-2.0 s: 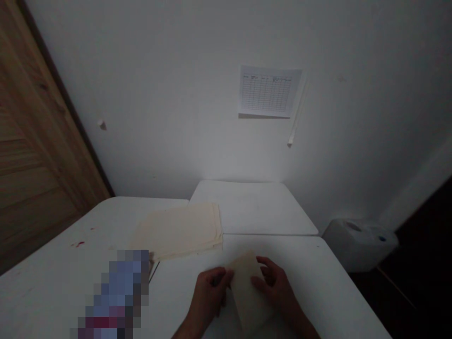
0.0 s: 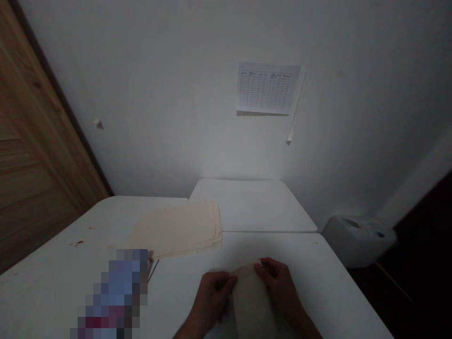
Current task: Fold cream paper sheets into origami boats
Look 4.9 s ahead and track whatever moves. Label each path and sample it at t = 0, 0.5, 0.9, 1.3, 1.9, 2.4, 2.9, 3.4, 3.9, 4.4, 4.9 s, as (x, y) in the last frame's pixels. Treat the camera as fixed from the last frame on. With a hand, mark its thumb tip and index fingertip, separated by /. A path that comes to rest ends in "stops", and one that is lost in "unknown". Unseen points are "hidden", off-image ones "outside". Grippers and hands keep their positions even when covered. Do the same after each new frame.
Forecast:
folded cream paper sheet: (253, 304) (252, 305) (251, 305) (252, 305) (251, 306) (248, 301) (250, 288) (245, 276) (249, 273) (246, 268) (244, 264)
right hand: (256, 265)/(254, 269) (257, 265)/(255, 272) (256, 265)/(253, 270) (256, 265)/(253, 274) (256, 265)/(252, 272) (254, 267)/(253, 276) (258, 265)/(256, 274) (256, 266)/(252, 270) (258, 263)/(255, 271) (256, 265)/(255, 279) (256, 265)/(255, 278)

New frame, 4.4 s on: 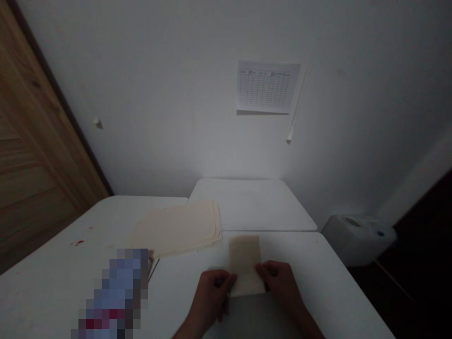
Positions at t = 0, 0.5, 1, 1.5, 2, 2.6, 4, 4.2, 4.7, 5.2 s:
folded cream paper sheet: (246, 266) (245, 263) (245, 261) (244, 267) (248, 306) (247, 309) (247, 309) (247, 309) (251, 309) (246, 309)
left hand: (239, 271)/(235, 292) (240, 271)/(234, 292) (238, 273)/(237, 279) (237, 286)/(244, 284) (241, 273)/(238, 289) (240, 276)/(234, 296) (239, 275)/(239, 288) (239, 275)/(238, 289) (236, 275)/(236, 278) (226, 283)/(233, 284)
right hand: (256, 264)/(255, 277) (256, 264)/(256, 277) (257, 263)/(256, 276) (259, 263)/(256, 268) (257, 266)/(253, 268) (253, 274)/(254, 275) (254, 273)/(256, 281) (256, 273)/(258, 281) (258, 268)/(260, 282) (256, 272)/(255, 278)

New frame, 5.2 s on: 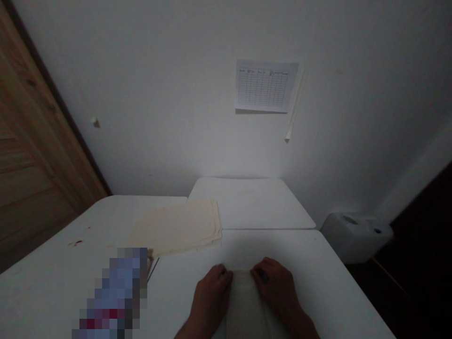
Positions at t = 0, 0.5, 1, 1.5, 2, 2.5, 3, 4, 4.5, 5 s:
folded cream paper sheet: (245, 306) (247, 306) (245, 305) (242, 304) (243, 299) (258, 300) (246, 300) stops
left hand: (226, 281)/(232, 282) (227, 284)/(231, 286) (227, 311)/(233, 275) outside/(230, 273) (234, 314)/(231, 269) (245, 310)/(255, 279) (237, 320)/(238, 279) (234, 331)/(238, 278) (237, 328)/(239, 279) (238, 332)/(237, 279)
right hand: (255, 270)/(254, 275) (257, 274)/(255, 278) (262, 335)/(253, 274) outside/(255, 271) outside/(255, 267) outside/(255, 268) outside/(253, 269) outside/(256, 269) outside/(259, 315) (272, 328)/(267, 321)

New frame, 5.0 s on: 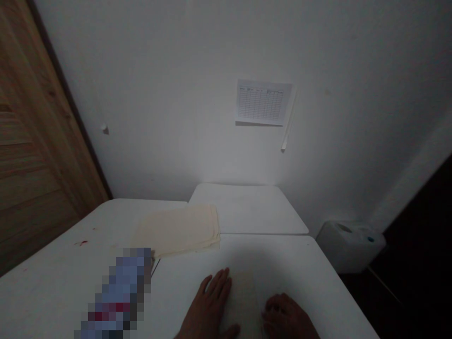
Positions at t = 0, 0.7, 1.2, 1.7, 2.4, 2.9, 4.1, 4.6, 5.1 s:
folded cream paper sheet: (243, 303) (241, 299) (235, 301) (236, 275) (247, 274) (245, 282) (244, 280) (244, 277) (248, 277)
left hand: (233, 332)/(234, 281) (233, 287)/(237, 272) (227, 274)/(230, 278) (220, 269)/(224, 262) (228, 294)/(235, 279) (239, 313)/(237, 312) (239, 300)/(236, 314) (234, 306)/(236, 290) (231, 312)/(245, 310)
right hand: (266, 330)/(261, 324) (249, 284)/(240, 264) (246, 273)/(242, 276) (257, 274)/(251, 267) (264, 296)/(256, 293) (265, 305)/(259, 310) (252, 305)/(253, 312) (255, 298)/(254, 304) (266, 286)/(266, 292)

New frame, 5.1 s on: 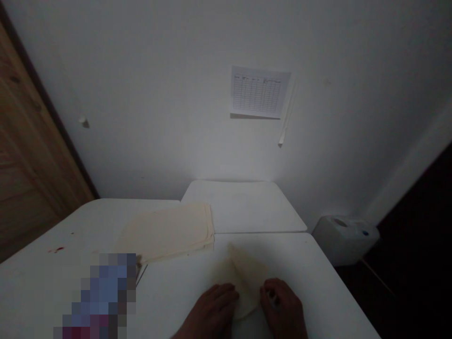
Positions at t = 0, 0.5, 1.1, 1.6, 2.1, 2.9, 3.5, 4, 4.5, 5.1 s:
folded cream paper sheet: (244, 280) (245, 278) (239, 284) (234, 288) (236, 286) (235, 287) (234, 287) (236, 286) stops
left hand: (226, 319)/(241, 317) (221, 338)/(247, 303) (220, 327)/(237, 320) (210, 307)/(221, 304) (215, 294)/(223, 290) (216, 295)/(224, 292) (217, 293)/(225, 290) (224, 280)/(227, 282) (229, 277)/(231, 280) (228, 278)/(232, 277)
right hand: (263, 289)/(263, 295) (265, 288)/(267, 297) (256, 304)/(246, 298) (255, 321)/(243, 293) (256, 323)/(243, 294) (258, 321)/(246, 294) (255, 326)/(244, 279) stops

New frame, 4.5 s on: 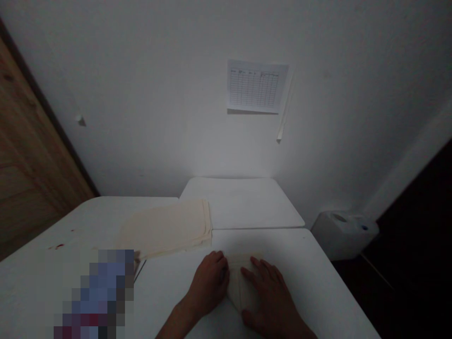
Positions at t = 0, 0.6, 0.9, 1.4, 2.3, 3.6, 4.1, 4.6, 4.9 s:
left hand: (227, 271)/(229, 274) (225, 272)/(230, 271) (225, 273)/(230, 271) (225, 274)/(229, 272) (234, 283)/(238, 284) (234, 285)/(238, 283) (234, 285)/(237, 283) (233, 285)/(238, 284) (232, 284)/(239, 275)
right hand: (250, 317)/(244, 271) (251, 319)/(244, 272) (251, 319)/(244, 272) (250, 318)/(244, 272) (251, 318)/(244, 272) (253, 317)/(244, 279) (248, 321)/(240, 313) (248, 325)/(242, 319) (251, 326)/(244, 322)

